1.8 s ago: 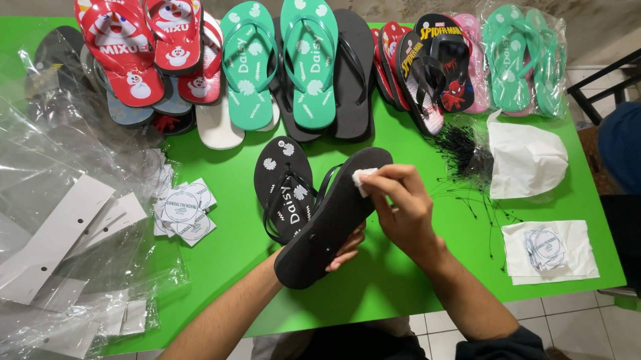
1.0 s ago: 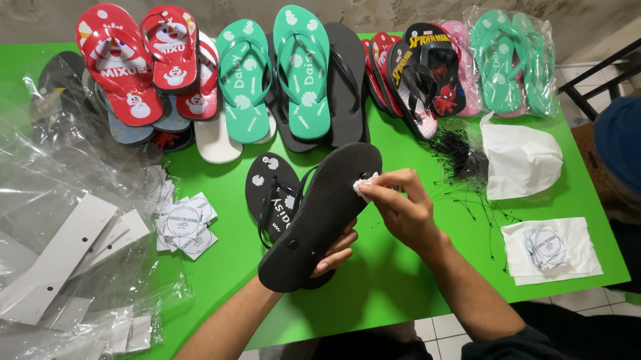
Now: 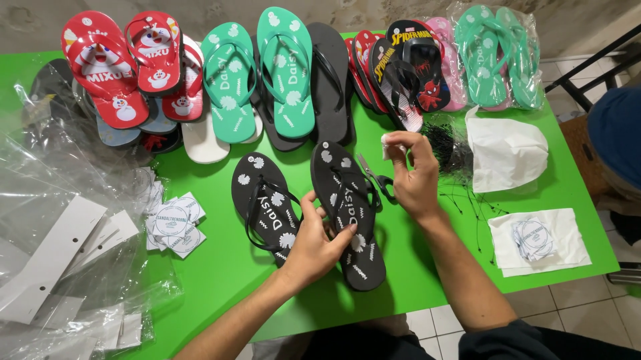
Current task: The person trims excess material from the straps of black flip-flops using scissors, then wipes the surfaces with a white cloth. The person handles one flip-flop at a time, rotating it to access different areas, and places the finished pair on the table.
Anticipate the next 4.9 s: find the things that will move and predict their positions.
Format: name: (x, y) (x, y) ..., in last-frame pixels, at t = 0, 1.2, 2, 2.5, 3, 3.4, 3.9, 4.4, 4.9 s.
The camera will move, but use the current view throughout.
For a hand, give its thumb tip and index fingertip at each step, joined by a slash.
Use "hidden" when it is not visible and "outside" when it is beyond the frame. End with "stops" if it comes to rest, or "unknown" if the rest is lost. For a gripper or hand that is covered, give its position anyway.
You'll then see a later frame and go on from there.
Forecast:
black Daisy flip-flop: (349, 214) (365, 232) stops
black Daisy flip-flop: (270, 215) (291, 219) (299, 219) (304, 212) (312, 221) (282, 215) (266, 208) (303, 217) (273, 209)
small crumpled white cloth: (389, 146) (372, 168) (341, 209) (330, 209) (308, 222) (304, 245) (314, 267) (302, 230) (299, 268)
left hand: (354, 228)/(327, 193) (260, 194)/(235, 170) (240, 180)/(262, 177) (268, 213)/(292, 176) (276, 217)/(318, 189) (236, 205)/(297, 179) (213, 201)/(272, 167) (252, 205)/(318, 180) (225, 194)/(285, 168)
right hand: (395, 145)/(387, 141) (372, 176)/(372, 151) (335, 215)/(339, 195) (331, 212)/(330, 211) (322, 236)/(314, 233) (323, 244)/(301, 252) (340, 261)/(316, 273) (313, 236)/(303, 235) (319, 270)/(298, 275)

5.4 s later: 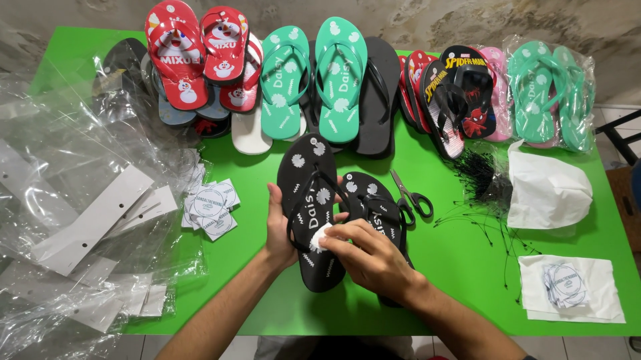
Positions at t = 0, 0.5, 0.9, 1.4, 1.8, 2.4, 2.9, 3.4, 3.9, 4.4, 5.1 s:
black Daisy flip-flop: (311, 211) (311, 213) (324, 224) (329, 233) (328, 232) (325, 231) (324, 235) (316, 221) (315, 221) (312, 230) (323, 233)
small crumpled white cloth: (320, 238) (313, 271) (352, 226) (306, 234) (357, 152) (358, 150) (356, 156) (315, 214) (334, 182) (337, 186) (363, 151)
left hand: (270, 184)/(333, 181) (272, 183)/(334, 179) (341, 224)/(338, 200) (346, 236)/(338, 209) (349, 232)/(342, 208) (347, 230)/(340, 204) (335, 223)/(332, 213) (284, 179)/(325, 187) (285, 182)/(335, 194) (295, 182)/(335, 198) (309, 188)/(347, 199)
right hand: (335, 247)/(323, 241) (326, 281)/(312, 279) (362, 230)/(356, 233) (314, 224)/(305, 230) (359, 157)/(350, 154) (361, 156)/(353, 151) (357, 165)/(348, 159) (332, 211)/(318, 207) (345, 186)/(331, 178) (347, 189)/(335, 183) (373, 161)/(363, 152)

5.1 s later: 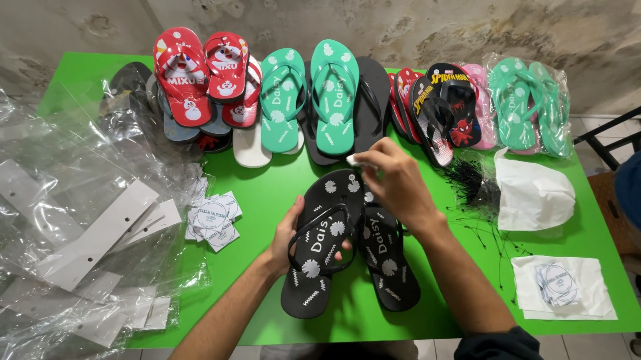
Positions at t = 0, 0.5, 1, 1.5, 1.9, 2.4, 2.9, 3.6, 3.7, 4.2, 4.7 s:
black Daisy flip-flop: (385, 248) (385, 248) (385, 248) (373, 263) (394, 260) (369, 263) (339, 266) (337, 258) (360, 259) (373, 248) (376, 263)
black Daisy flip-flop: (320, 241) (319, 240) (303, 236) (295, 247) (294, 246) (343, 267) (324, 275) (322, 266) (321, 266) (308, 255) (317, 258)
small crumpled white cloth: (355, 160) (368, 160) (441, 228) (459, 262) stops
left hand: (306, 199)/(342, 208) (298, 200)/(336, 210) (281, 188)/(297, 205) (274, 207)/(287, 213) (269, 211)/(280, 212) (297, 252)/(309, 232) (336, 284)/(320, 244) (332, 275)/(318, 239) (331, 275)/(319, 239) (331, 265)/(279, 229) (314, 267)/(296, 234)
right hand: (365, 171)/(355, 163) (373, 171)/(366, 161) (442, 232)/(435, 219) (356, 304)/(386, 251) (392, 301)/(394, 253) (343, 307)/(342, 273) (347, 311)/(341, 260) (344, 317)/(340, 267) (363, 303)/(361, 253) (364, 298)/(383, 248) (366, 300)/(387, 257)

